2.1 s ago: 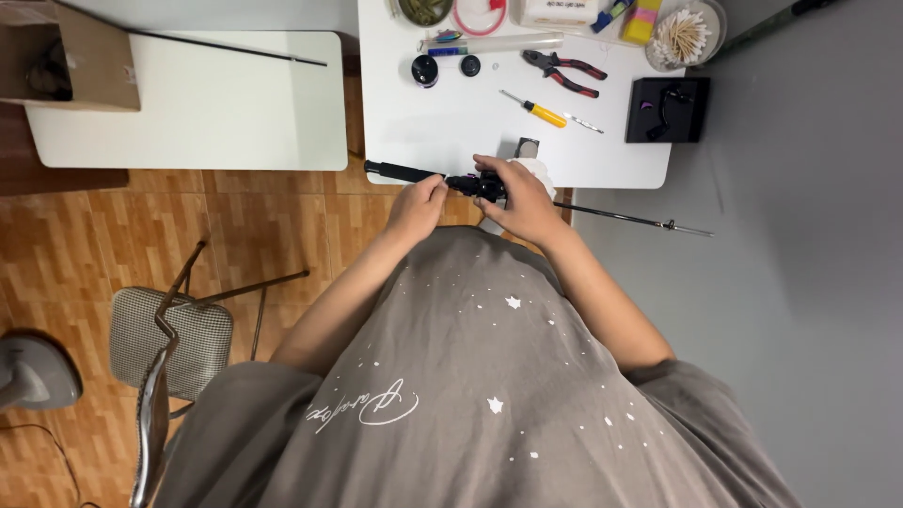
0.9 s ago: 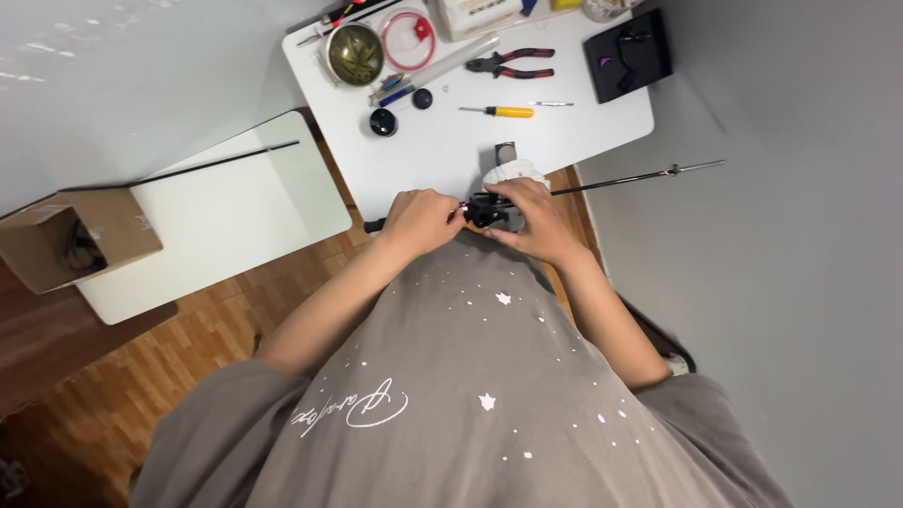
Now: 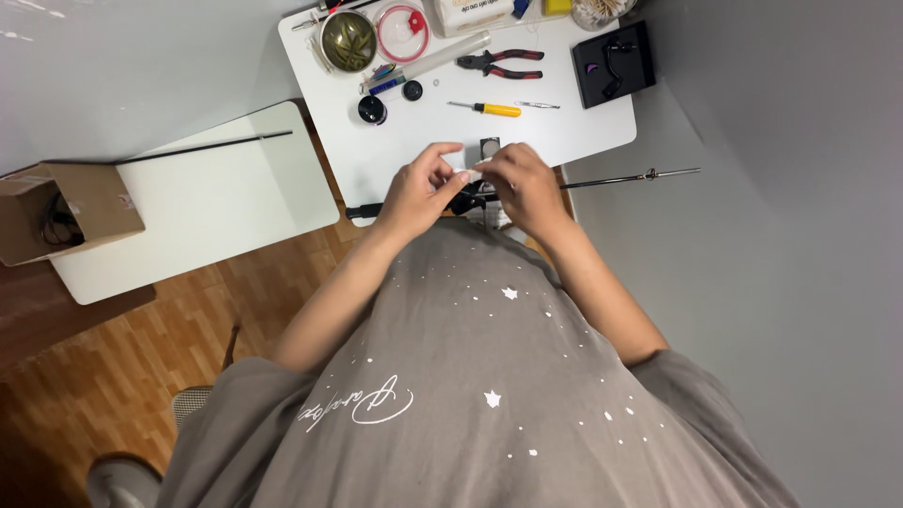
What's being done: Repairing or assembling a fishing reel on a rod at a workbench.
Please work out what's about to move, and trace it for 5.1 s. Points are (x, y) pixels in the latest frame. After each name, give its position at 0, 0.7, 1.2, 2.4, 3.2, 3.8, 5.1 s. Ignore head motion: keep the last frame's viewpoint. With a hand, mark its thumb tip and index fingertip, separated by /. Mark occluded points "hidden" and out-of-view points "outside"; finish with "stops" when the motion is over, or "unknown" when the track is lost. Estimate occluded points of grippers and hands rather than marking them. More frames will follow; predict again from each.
cotton swab: (473, 171) (476, 197) (472, 186) (487, 189) (483, 187) (484, 186) (482, 196)
left hand: (466, 176)/(460, 152) (470, 214)/(459, 164) (469, 220)/(456, 168) (472, 209)/(457, 168) stops
right hand: (487, 177)/(478, 166) (484, 204)/(483, 196) (484, 192)/(480, 186) (498, 181)/(496, 176) (497, 193)/(493, 188) (497, 191)/(491, 185) (494, 198)/(488, 203)

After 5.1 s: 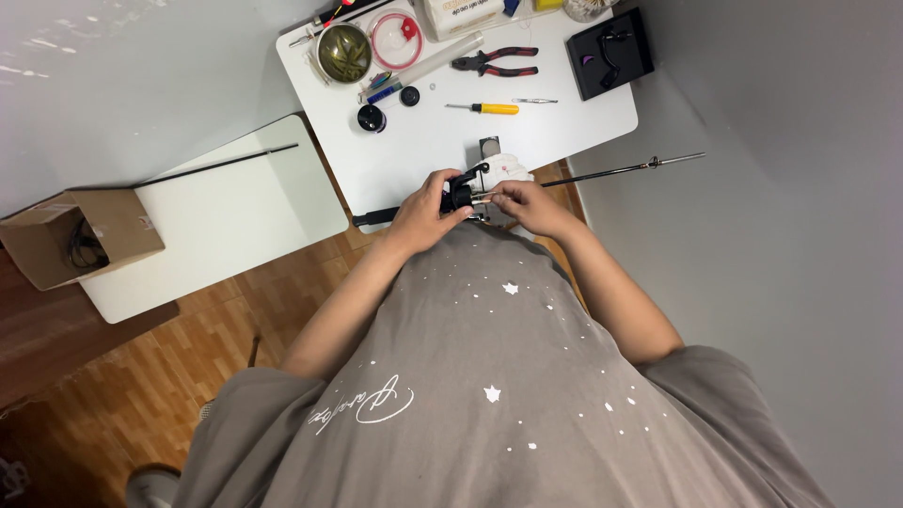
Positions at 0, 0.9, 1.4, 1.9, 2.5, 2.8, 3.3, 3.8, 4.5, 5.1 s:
cotton swab: (483, 199) (480, 207) (479, 208) (477, 206) (494, 175) (491, 173) (488, 173) (486, 180) (499, 184) (488, 209)
left hand: (469, 210)/(455, 173) (469, 217)/(456, 169) (468, 216)/(456, 174) (467, 215)/(452, 168) (463, 207)/(457, 155) (465, 177)/(460, 168) (465, 176)/(472, 165) (462, 175)/(472, 166) (463, 176)/(472, 164) (465, 179)/(472, 159)
right hand: (494, 200)/(489, 205) (490, 206)/(490, 217) (490, 211)/(488, 214) (490, 209)/(491, 212) (493, 182)/(493, 177) (495, 177)/(493, 172) (493, 181)/(492, 174) (493, 186)/(493, 181) (496, 189)/(498, 188) (499, 209)/(498, 206)

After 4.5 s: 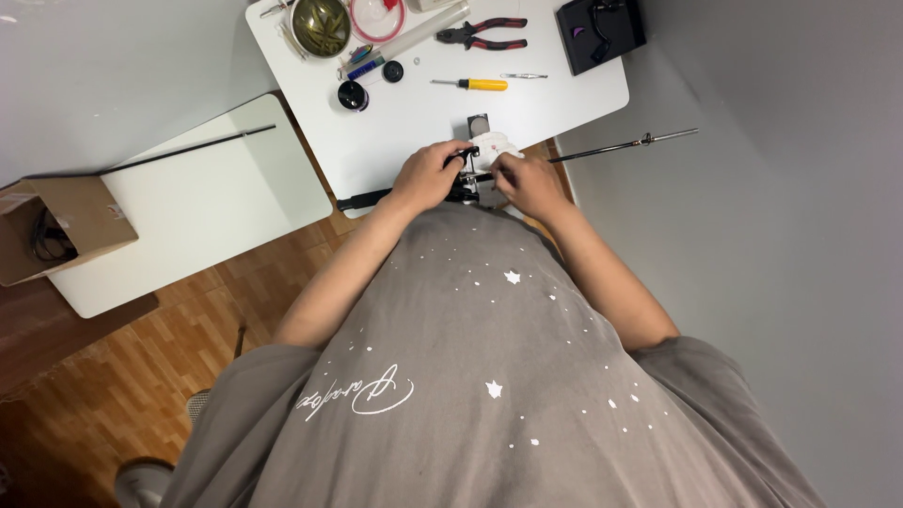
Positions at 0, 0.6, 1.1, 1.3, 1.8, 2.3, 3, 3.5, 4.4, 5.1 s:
cotton swab: (497, 168) (486, 194) (487, 194) (487, 174) (481, 176) (478, 177) (482, 173) (486, 174) (520, 171) (516, 171)
left hand: (460, 160)/(469, 147) (462, 163)/(469, 142) (463, 168)/(470, 142) (464, 169)/(470, 143) (461, 168)/(470, 144) (462, 166)/(469, 143) (410, 178)/(422, 160) (439, 190)/(441, 175) (444, 190)/(439, 178) (442, 191)/(437, 184)
right hand: (494, 173)/(496, 172) (496, 194)/(496, 191) (499, 195)/(498, 196) (498, 183)/(498, 181) (488, 189)/(491, 180) (483, 190)/(487, 183) (492, 184)/(495, 178) (494, 179)/(498, 175) (520, 180)/(523, 173) (519, 182)/(523, 177)

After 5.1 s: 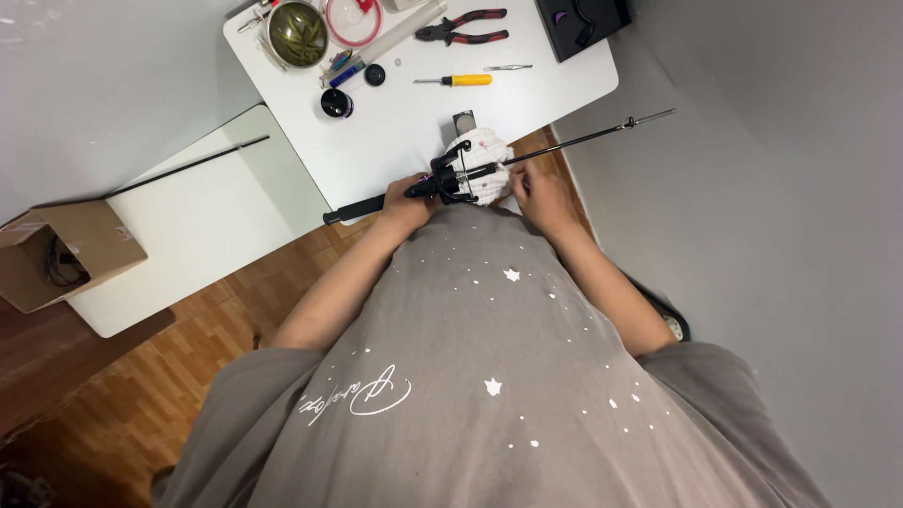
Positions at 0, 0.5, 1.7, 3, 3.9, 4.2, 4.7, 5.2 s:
cotton swab: (509, 167) (509, 166) (509, 164) (508, 159) (514, 163) (508, 166) (569, 142) (584, 144)
left hand: (437, 192)/(432, 185) (439, 192)/(434, 184) (407, 152)/(399, 152) (327, 176)/(328, 173) (381, 132)/(389, 122) (398, 201)/(406, 180) (436, 192)/(431, 188) (431, 190)/(426, 188)
right hand: (513, 177)/(516, 172) (515, 175)/(518, 171) (513, 169)/(517, 163) (514, 170)/(515, 163) (522, 172)/(524, 170) (517, 178)/(519, 169) (575, 156)/(579, 151) (588, 154)/(592, 151)

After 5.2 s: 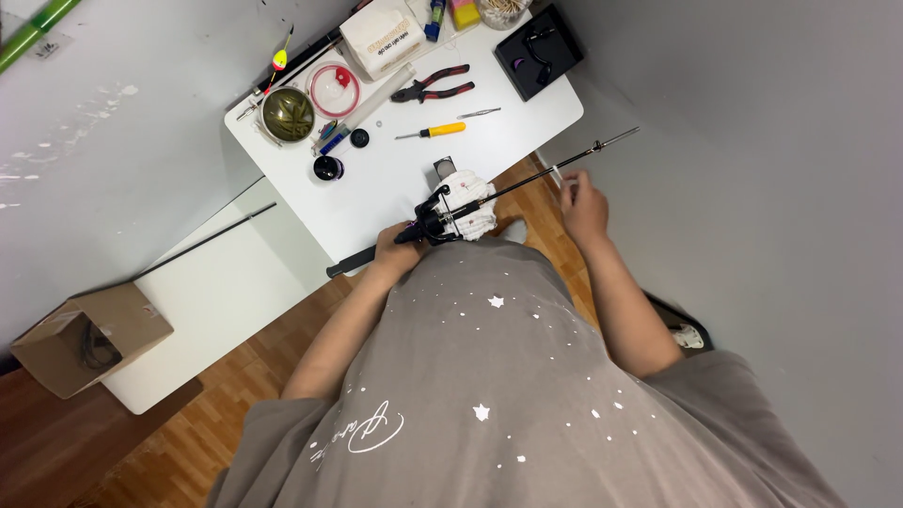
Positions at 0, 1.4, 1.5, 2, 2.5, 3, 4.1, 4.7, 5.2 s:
cotton swab: (559, 174) (587, 160) (589, 159) (594, 161) (593, 158) (600, 162) stops
right hand: (564, 182)/(568, 178) (590, 169)/(594, 167) (591, 168)/(595, 166) (599, 170)/(601, 169) (595, 162)/(591, 164) (605, 170)/(602, 170) (608, 157)/(604, 159) (608, 161)/(607, 162) (614, 163)/(612, 165)

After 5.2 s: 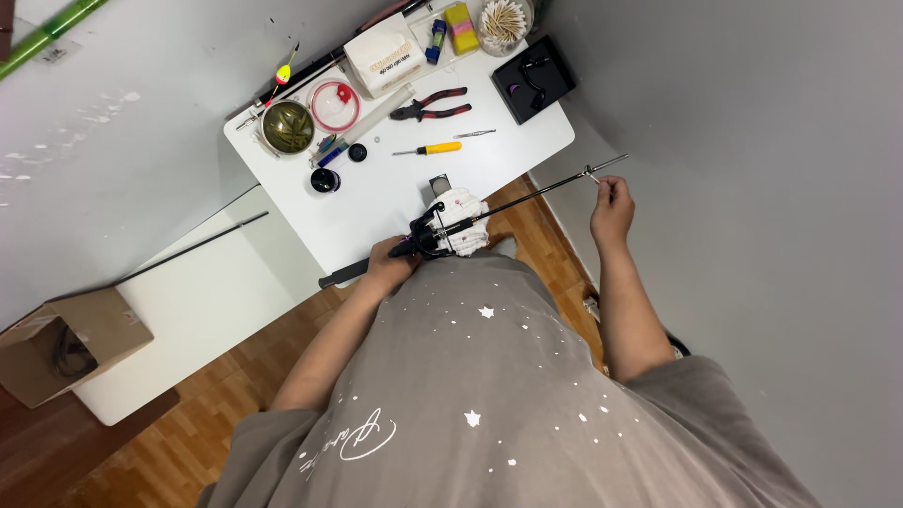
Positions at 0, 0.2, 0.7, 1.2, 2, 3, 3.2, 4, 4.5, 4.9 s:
cotton swab: (593, 176) (599, 174) (593, 164) (591, 164) (592, 151) (593, 154) (595, 154) (596, 155) (608, 154) (605, 157)
right hand: (603, 181)/(601, 183) (608, 178)/(608, 180) (607, 162)/(602, 161) (600, 158)/(592, 161) (593, 149)/(592, 133) (593, 149)/(596, 136) (598, 147)/(598, 135) (600, 148)/(599, 138) (611, 148)/(615, 137) (609, 154)/(611, 144)

